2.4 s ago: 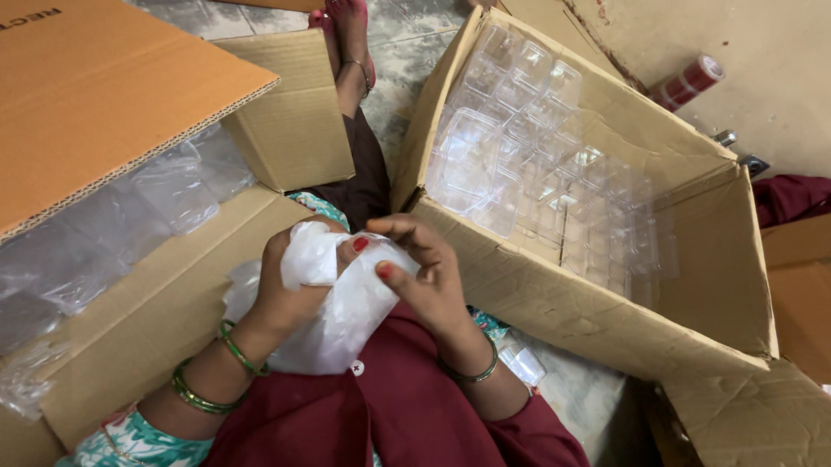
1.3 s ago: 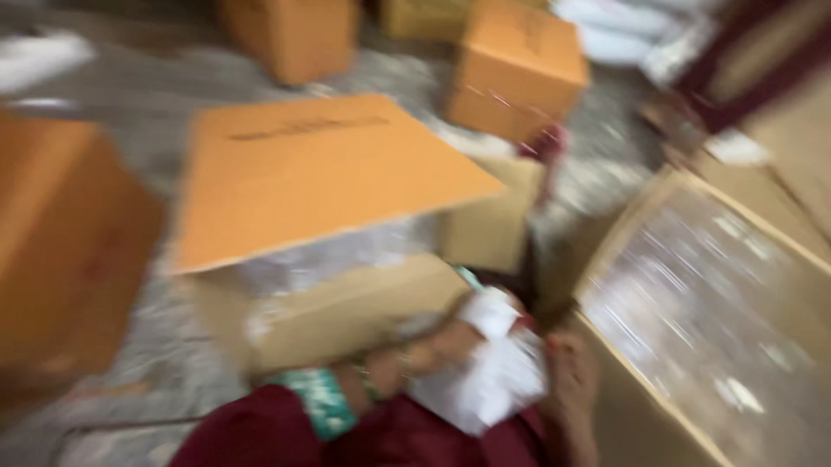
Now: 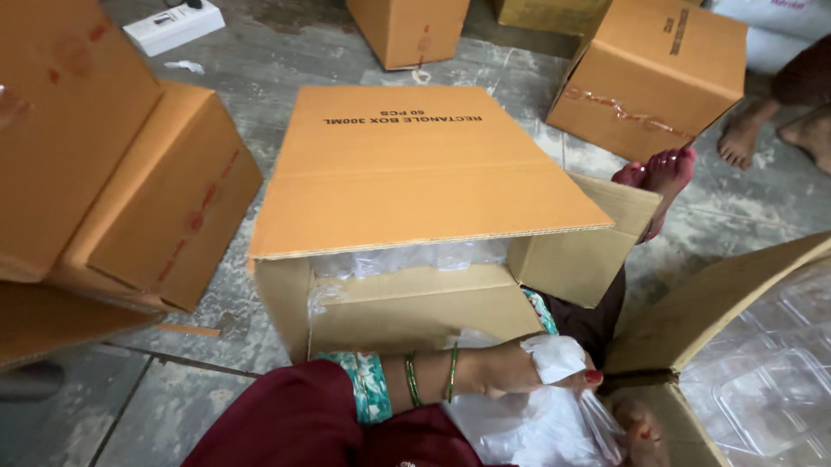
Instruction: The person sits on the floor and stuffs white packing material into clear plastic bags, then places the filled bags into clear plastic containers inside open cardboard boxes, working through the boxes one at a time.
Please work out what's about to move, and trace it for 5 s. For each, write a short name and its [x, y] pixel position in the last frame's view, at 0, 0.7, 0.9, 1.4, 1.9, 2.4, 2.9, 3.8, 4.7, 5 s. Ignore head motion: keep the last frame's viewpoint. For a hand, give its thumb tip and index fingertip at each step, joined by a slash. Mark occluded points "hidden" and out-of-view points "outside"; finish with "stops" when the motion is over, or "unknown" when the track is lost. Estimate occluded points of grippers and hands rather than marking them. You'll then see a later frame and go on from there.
bunch of white plastic bags: [532, 402] [485, 370] [483, 383] [474, 359] [488, 367] [496, 371] [638, 393] [609, 321] [504, 325] [485, 317]
clear plastic bag: [591, 428] [554, 435] [570, 442] [515, 385] [545, 396] [543, 458] outside [723, 344] [568, 346] [572, 316]
clear plastic container: hidden hidden hidden hidden hidden hidden hidden hidden [563, 367] [580, 325]
left hand: [591, 381]/[578, 394] [529, 357]/[530, 360] [532, 366]/[525, 375] [520, 382]/[525, 388] [543, 356]/[539, 373] [536, 366]/[541, 354] [790, 375]/[796, 343] [685, 314]/[715, 283] [543, 284]/[538, 278] [514, 293]/[513, 279]
right hand: [644, 412]/[624, 403] [580, 429]/[566, 427] [587, 438]/[574, 436] [540, 374]/[532, 373] [583, 379]/[573, 375] outside outside [750, 298]/[751, 294] [596, 311]/[581, 302] [581, 310]/[564, 300]

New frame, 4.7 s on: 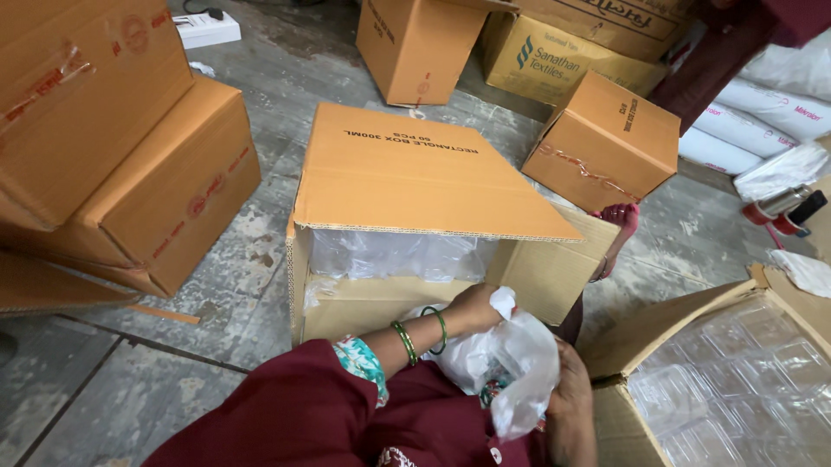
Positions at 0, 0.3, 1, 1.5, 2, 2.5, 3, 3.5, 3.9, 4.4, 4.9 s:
bunch of white plastic bags: [470, 348] [452, 340] [459, 335] [436, 384] [373, 314] [362, 270] [369, 278] [493, 370] [495, 370] [486, 366] [469, 374]
clear plastic bag: [526, 374] [531, 347] [502, 390] [534, 378] hidden hidden hidden hidden hidden hidden hidden
clear plastic container: [519, 396] [537, 357] [498, 414] [525, 394] hidden hidden hidden hidden hidden hidden hidden
left hand: [510, 312]/[504, 306] [482, 320]/[481, 307] [518, 314]/[512, 302] [511, 397]/[507, 366] [405, 249]/[386, 231] [350, 206]/[337, 197] [390, 238]/[380, 228] [519, 346]/[536, 311] [533, 361]/[533, 333] [525, 353]/[521, 326] [509, 362]/[504, 347]
right hand: [552, 344]/[540, 335] [539, 342]/[524, 332] [544, 370]/[528, 368] [581, 363]/[572, 375] [494, 342]/[504, 322] [464, 362]/[465, 339] [473, 367]/[478, 345] [528, 353]/[528, 344] [552, 357]/[550, 360] [542, 358]/[544, 361] [534, 367]/[520, 359]

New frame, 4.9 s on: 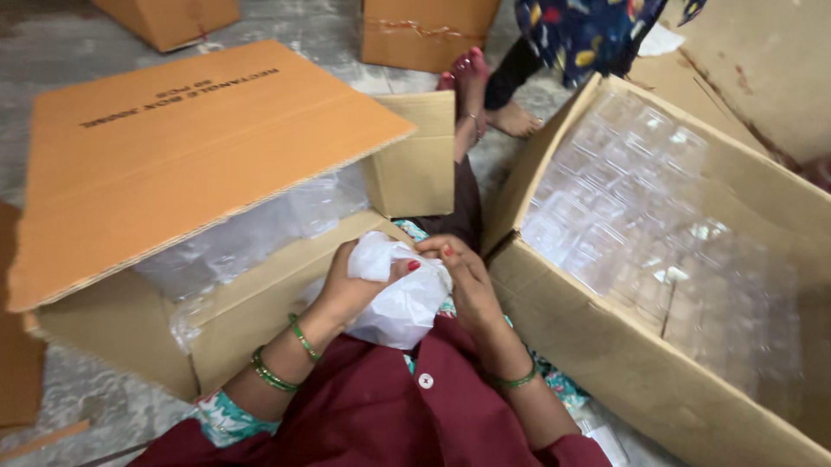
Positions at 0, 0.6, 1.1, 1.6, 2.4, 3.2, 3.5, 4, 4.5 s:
bunch of white plastic bags: [387, 296] [391, 301] [390, 299] [385, 300] [385, 303] [477, 270] [481, 231] [485, 239] [491, 260]
clear plastic bag: hidden hidden hidden [425, 294] [425, 301] [588, 248] [551, 225] [553, 231] [553, 252]
clear plastic container: [556, 227] [556, 227] [556, 227] [556, 227] [556, 227] [561, 226] [562, 226] [562, 219] [540, 277]
left hand: [415, 265]/[407, 254] [411, 273]/[406, 272] [413, 264]/[408, 258] [406, 259]/[409, 263] [405, 270]/[404, 267] [541, 242]/[544, 231] [547, 194]/[546, 186] [544, 198]/[543, 194] [528, 224]/[535, 196]
right hand: [439, 256]/[426, 256] [433, 262]/[440, 276] [443, 251]/[443, 265] [456, 262]/[449, 272] [445, 277]/[439, 284] [676, 239]/[672, 230] [582, 200]/[595, 192] [585, 200]/[585, 202] [603, 216]/[610, 209]

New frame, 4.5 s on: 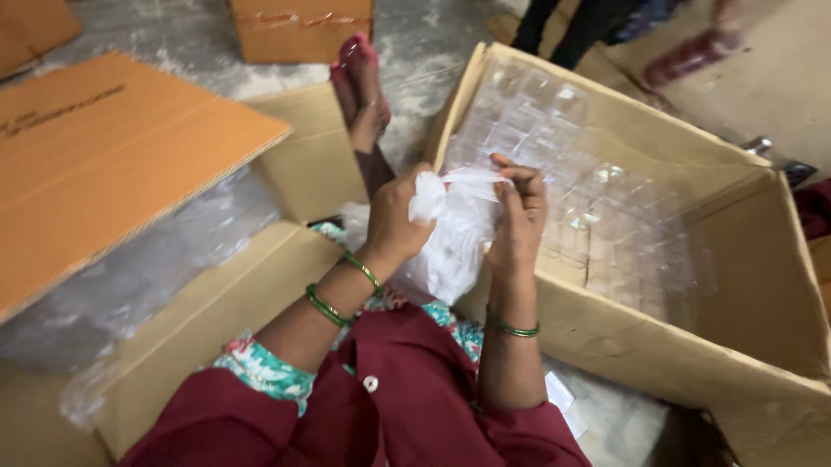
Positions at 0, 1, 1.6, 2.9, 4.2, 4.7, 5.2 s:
bunch of white plastic bags: [409, 246] [421, 278] [400, 268] [201, 326] [107, 342] [104, 381] [110, 346]
clear plastic bag: [465, 227] [481, 242] [465, 278] [351, 231] hidden hidden hidden
clear plastic container: [457, 253] [476, 268] [470, 309] [352, 239] hidden hidden hidden
left hand: [437, 204]/[437, 176] [452, 210]/[448, 191] [425, 207]/[413, 190] [228, 268]/[199, 242] outside [27, 300]/[19, 301] outside
right hand: [501, 183]/[506, 176] [518, 187]/[519, 182] [478, 198]/[471, 195] [355, 264]/[373, 201] [279, 305]/[269, 278] stops

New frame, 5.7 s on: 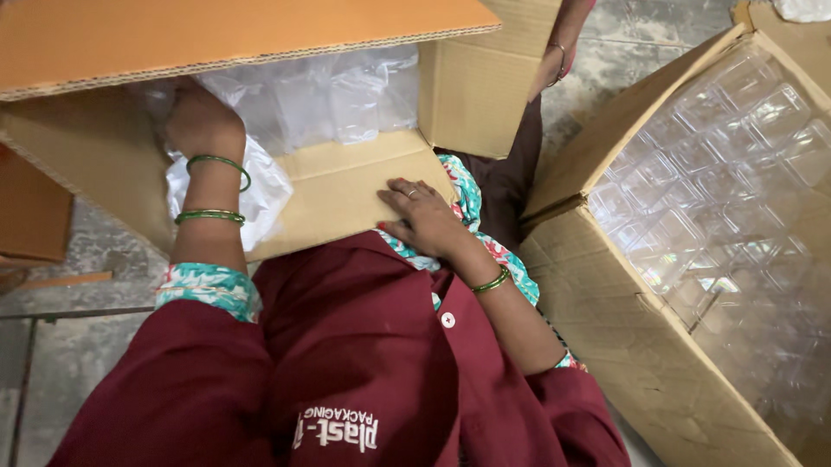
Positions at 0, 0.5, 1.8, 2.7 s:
bunch of white plastic bags: [247, 188] [247, 193] [300, 241] [225, 311]
left hand: [216, 103]/[192, 92] [261, 129]/[217, 90] [354, 209]/[363, 196] [302, 276]/[295, 256]
right hand: [381, 227]/[382, 191] [443, 246]/[436, 227] [536, 340]/[535, 324] [336, 308]/[318, 295]

